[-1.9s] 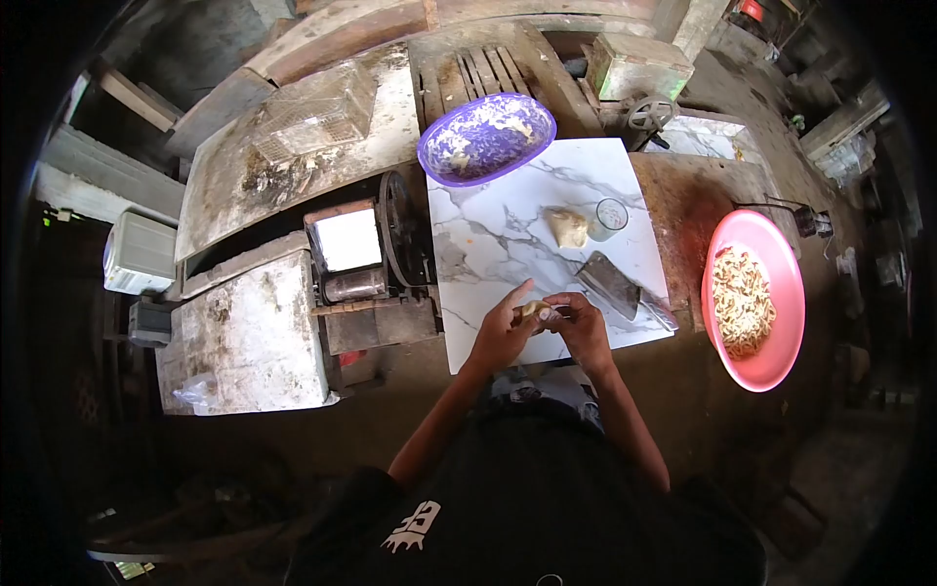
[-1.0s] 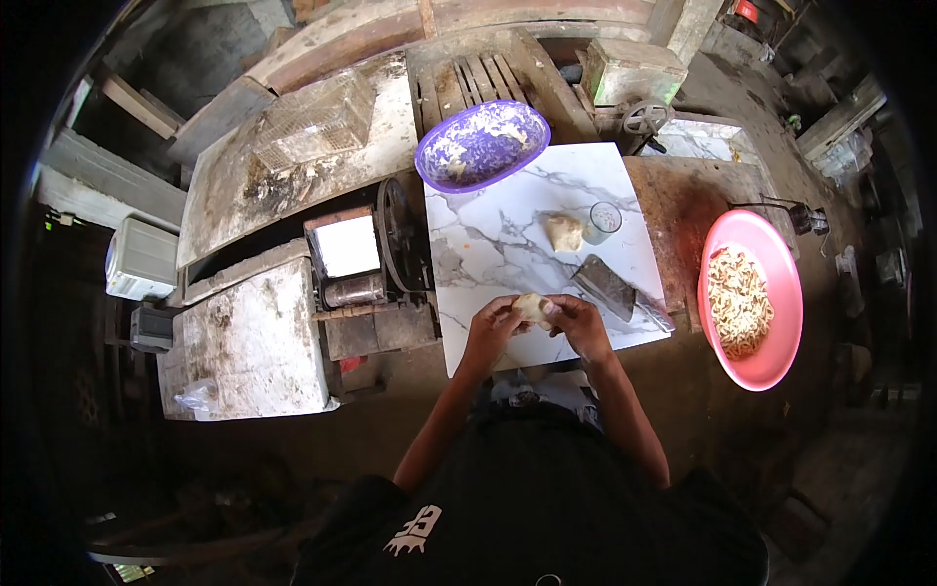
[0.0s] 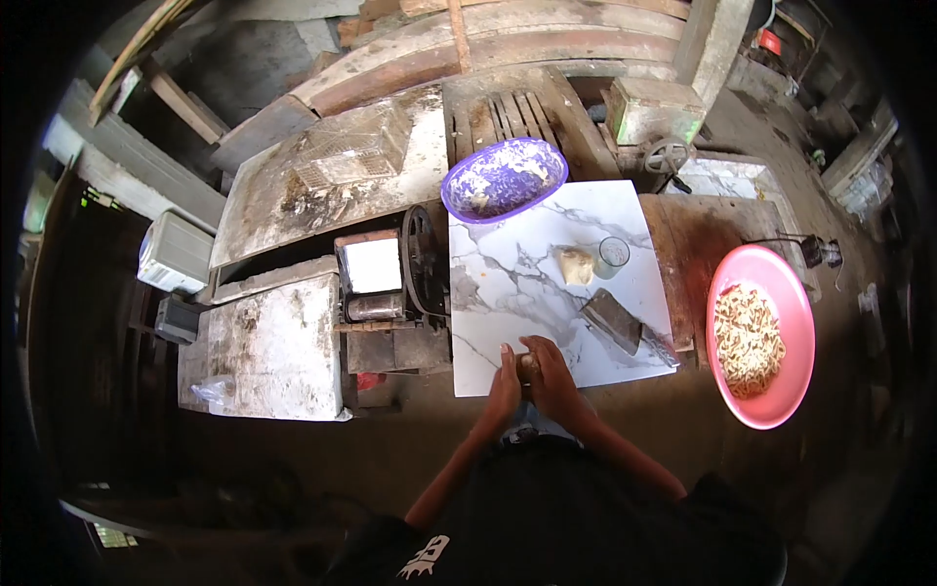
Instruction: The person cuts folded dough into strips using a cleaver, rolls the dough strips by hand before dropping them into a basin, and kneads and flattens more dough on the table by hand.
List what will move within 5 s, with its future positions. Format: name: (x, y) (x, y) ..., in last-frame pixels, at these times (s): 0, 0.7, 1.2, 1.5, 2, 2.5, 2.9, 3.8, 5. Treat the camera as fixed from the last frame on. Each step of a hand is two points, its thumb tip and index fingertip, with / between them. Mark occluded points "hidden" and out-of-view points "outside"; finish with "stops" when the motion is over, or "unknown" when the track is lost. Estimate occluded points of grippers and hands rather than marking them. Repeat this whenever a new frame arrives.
small piece of pale dough: (524, 368) (640, 334) (626, 371) (621, 375) (639, 363) (647, 360) (597, 368) (543, 331) hidden
left hand: (505, 344)/(537, 359) (595, 367)/(607, 370) (622, 369)/(627, 367) (619, 365)/(626, 365) (619, 338)/(634, 371) (640, 351)/(650, 353) (583, 362)/(591, 360) (539, 336)/(534, 319) (573, 339)/(556, 307)
right hand: (526, 364)/(526, 340) (638, 330)/(631, 354) (645, 374)/(623, 351) (626, 386)/(624, 352) (644, 382)/(645, 351) (646, 367)/(641, 346) (612, 377)/(607, 353) (554, 330)/(555, 320) (593, 266)/(616, 235)

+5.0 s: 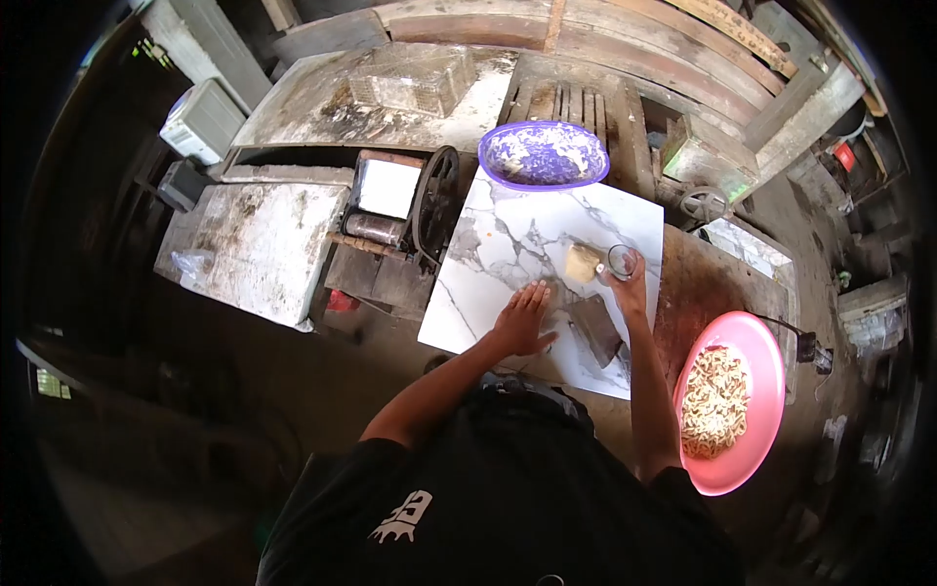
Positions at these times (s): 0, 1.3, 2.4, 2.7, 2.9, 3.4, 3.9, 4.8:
small piece of pale dough: hidden (521, 310) (522, 299) (524, 291) (526, 290) (531, 295) (538, 287) (530, 299)
clear drinking glass: (618, 264) (515, 266) (509, 264) (513, 251) (509, 250) (537, 260) (595, 320) (598, 343)
left hand: (553, 329)/(548, 291) (531, 362)/(524, 321) (552, 357)/(528, 315) (550, 359)/(531, 315) (544, 356)/(530, 317) (537, 352)/(528, 323) (535, 298)/(515, 284) (514, 294)/(525, 288)
right hand: (598, 268)/(630, 249) (509, 264)/(516, 266) (502, 256)/(512, 256) (499, 241)/(512, 246) (499, 225)/(510, 238) (519, 243)/(534, 238) (609, 293)/(598, 296) (613, 314)/(595, 314)

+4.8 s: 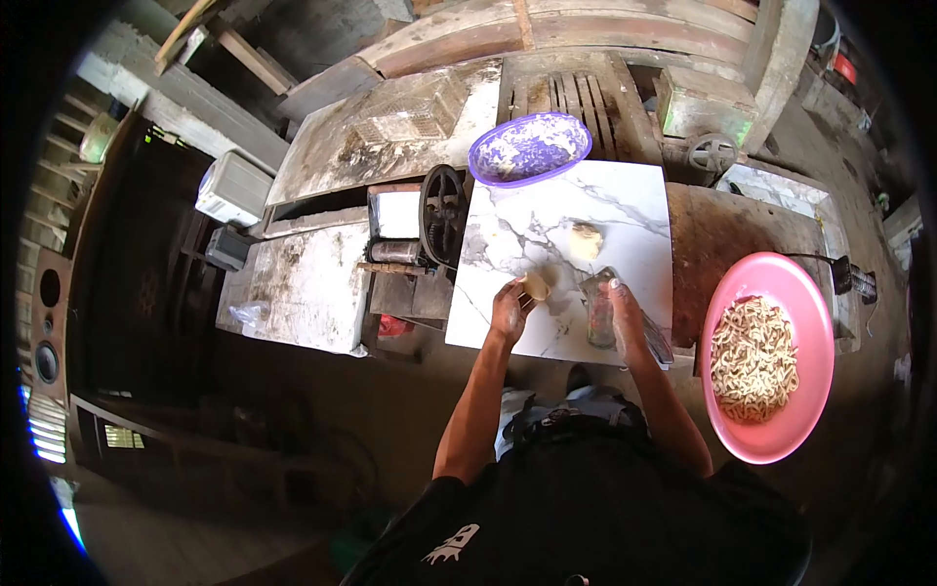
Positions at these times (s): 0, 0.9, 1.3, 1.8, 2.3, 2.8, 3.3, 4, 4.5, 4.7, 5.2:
small piece of pale dough: (536, 286) (520, 289) (514, 290) (510, 286) (507, 282) (518, 278) (521, 273) (518, 270) (515, 269) hidden hidden
clear drinking glass: (602, 314) (534, 275) (528, 272) (519, 266) (525, 256) (522, 245) (524, 243) (532, 278) (519, 293) (513, 264) (516, 281)
left hand: (519, 283)/(530, 276) (560, 328)/(535, 300) (550, 329)/(533, 300) (529, 335)/(521, 298) (530, 340)/(520, 296) (531, 337)/(520, 297) (541, 329)/(521, 295) (497, 303)/(490, 293) (496, 307)/(486, 292) (493, 309)/(485, 293) (487, 307)/(483, 296)
right hand: (613, 282)/(599, 287) (511, 271)/(529, 266) (513, 266)/(523, 257) (510, 264)/(515, 258) (513, 257)/(519, 251) (505, 227)/(521, 240) (502, 219)/(518, 231) (515, 273)/(523, 270) (503, 286)/(511, 280) (497, 256)/(508, 254) (500, 274)/(505, 266)

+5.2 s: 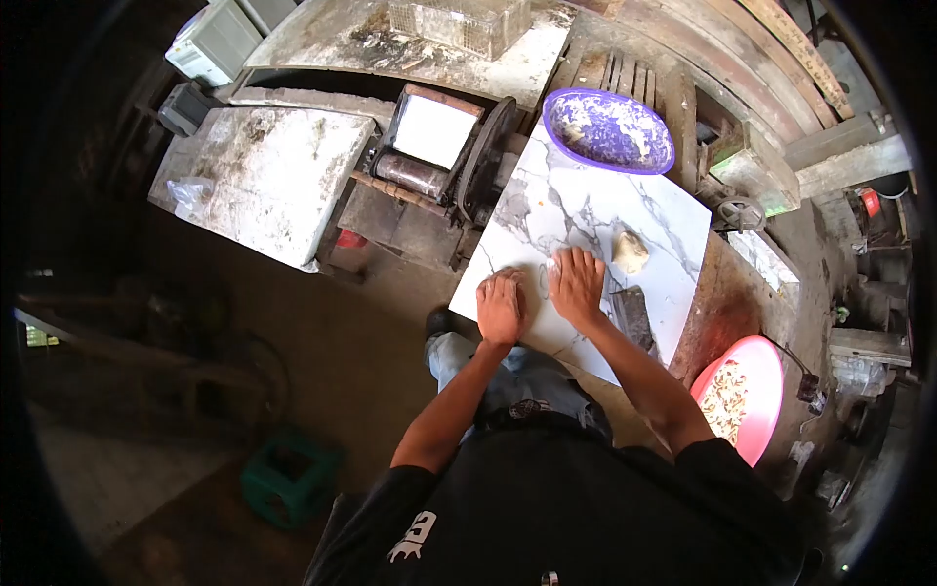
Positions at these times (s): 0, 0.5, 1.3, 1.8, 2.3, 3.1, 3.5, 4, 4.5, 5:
clear drinking glass: (565, 275) (567, 279) (613, 302) (581, 284) (609, 269) (607, 245) (577, 253) (568, 282) (567, 281) (559, 276)
left hand: (519, 289)/(519, 275) (521, 291)/(521, 276) (567, 323)/(577, 284) (545, 309)/(561, 280) (547, 310)/(569, 286) (535, 321)/(556, 279) (533, 336)/(550, 295) (552, 349)/(540, 309) (546, 353)/(528, 328) (537, 353)/(528, 326)
right hand: (551, 260)/(558, 253) (549, 275)/(560, 255) (608, 285)/(629, 284) (565, 260)/(600, 266) (610, 248)/(615, 253) (608, 231)/(605, 246) (565, 240)/(571, 242) (555, 272)/(566, 264) (552, 273)/(557, 263) (546, 258)/(551, 259)

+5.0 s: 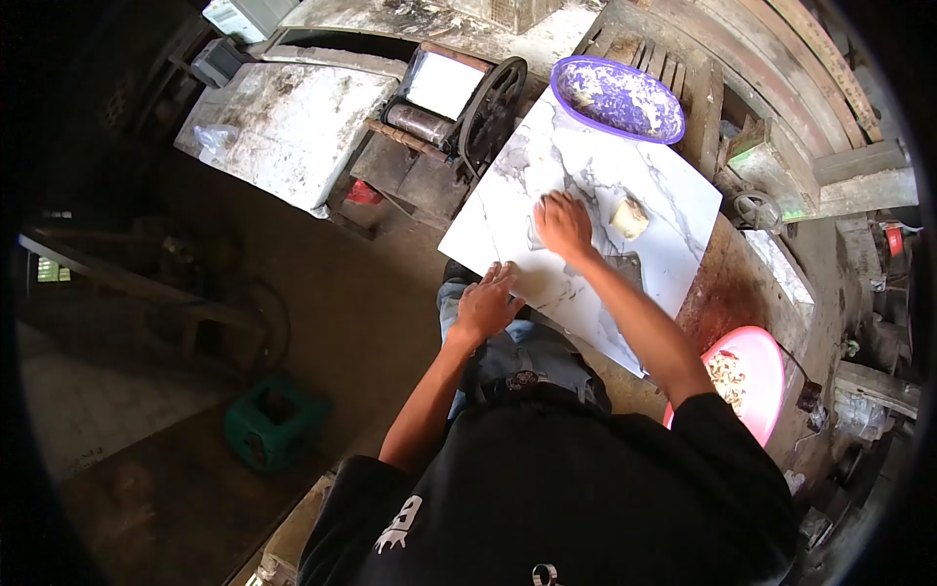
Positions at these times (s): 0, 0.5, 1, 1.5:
clear drinking glass: (550, 227) (562, 237) (555, 249) (554, 211)
left hand: (520, 303)/(514, 275) (519, 303)/(514, 274) (549, 310)/(536, 267) (556, 305)/(545, 257)
right hand: (538, 207)/(545, 210) (560, 215)/(569, 211) (543, 256)/(553, 240) (546, 169)/(551, 166)

